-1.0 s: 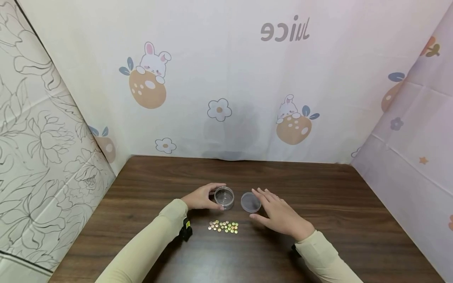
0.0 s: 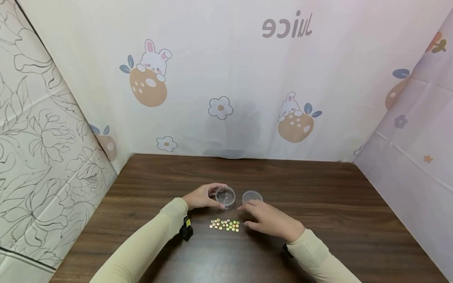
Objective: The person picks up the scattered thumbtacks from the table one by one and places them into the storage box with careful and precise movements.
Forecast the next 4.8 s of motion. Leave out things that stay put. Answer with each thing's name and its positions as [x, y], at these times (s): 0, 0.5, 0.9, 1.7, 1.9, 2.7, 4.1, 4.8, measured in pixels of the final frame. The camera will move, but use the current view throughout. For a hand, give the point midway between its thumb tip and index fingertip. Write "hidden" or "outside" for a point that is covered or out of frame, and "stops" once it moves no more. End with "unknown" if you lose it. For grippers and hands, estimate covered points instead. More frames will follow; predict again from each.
gold thumbtack: [238, 222] [238, 222] [238, 222] [238, 221] [238, 221] [236, 208] hidden hidden
right hand: [248, 219] [246, 224] [246, 224] [246, 222] [246, 221] [243, 209] [241, 204] [245, 223]

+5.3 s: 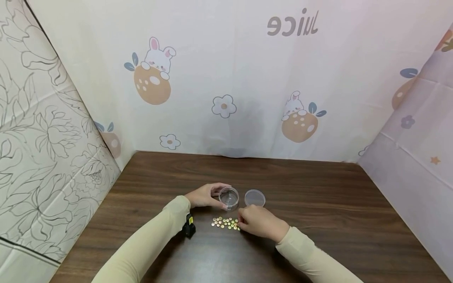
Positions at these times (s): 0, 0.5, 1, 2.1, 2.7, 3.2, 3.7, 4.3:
gold thumbtack: [239, 224] [239, 224] [239, 222] [234, 196] hidden hidden hidden hidden
right hand: [247, 225] [248, 222] [248, 220] [241, 199] [240, 193] [241, 198] [243, 216] [244, 222]

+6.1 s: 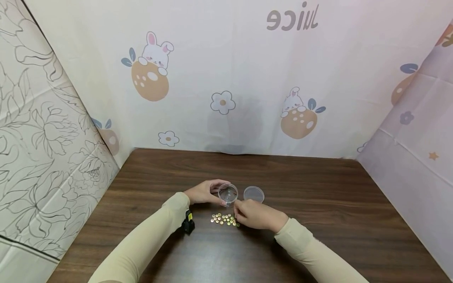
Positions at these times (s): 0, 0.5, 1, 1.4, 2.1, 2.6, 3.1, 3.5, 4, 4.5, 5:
gold thumbtack: [236, 216] [236, 215] [231, 207] [233, 196] [231, 191] hidden hidden hidden hidden hidden hidden
right hand: [243, 215] [243, 216] [239, 209] [240, 197] [238, 193] [241, 197] [244, 213] [245, 226] stops

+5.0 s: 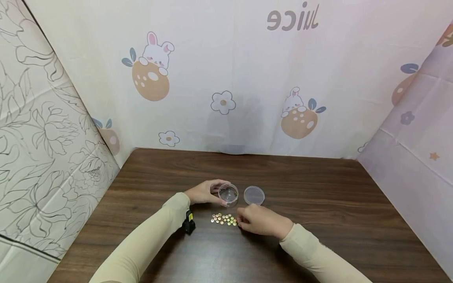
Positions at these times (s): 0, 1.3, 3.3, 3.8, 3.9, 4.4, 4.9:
gold thumbtack: [239, 223] [237, 198] hidden hidden hidden hidden hidden
right hand: [247, 226] [243, 199] unknown

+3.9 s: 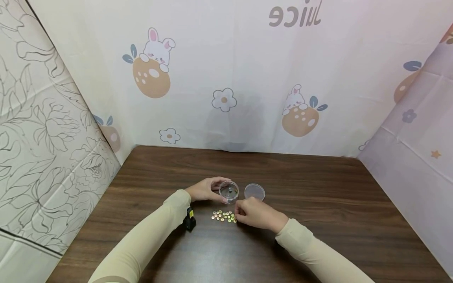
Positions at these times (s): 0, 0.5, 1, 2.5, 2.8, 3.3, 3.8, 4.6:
gold thumbtack: [235, 218] [236, 217] [236, 216] [232, 191] [233, 190] hidden hidden hidden
right hand: [243, 217] [244, 217] [244, 217] [240, 194] [240, 192] [239, 190] [241, 196] [243, 216]

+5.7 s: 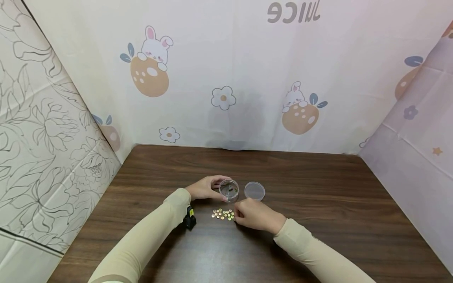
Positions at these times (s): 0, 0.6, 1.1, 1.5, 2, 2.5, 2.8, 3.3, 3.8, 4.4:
gold thumbtack: [235, 219] [236, 216] [234, 202] [234, 192] [233, 188] hidden hidden hidden hidden hidden
right hand: [244, 220] [243, 215] [242, 204] [241, 193] [240, 189] [240, 188] [240, 193] [240, 208] [240, 213] [240, 213]

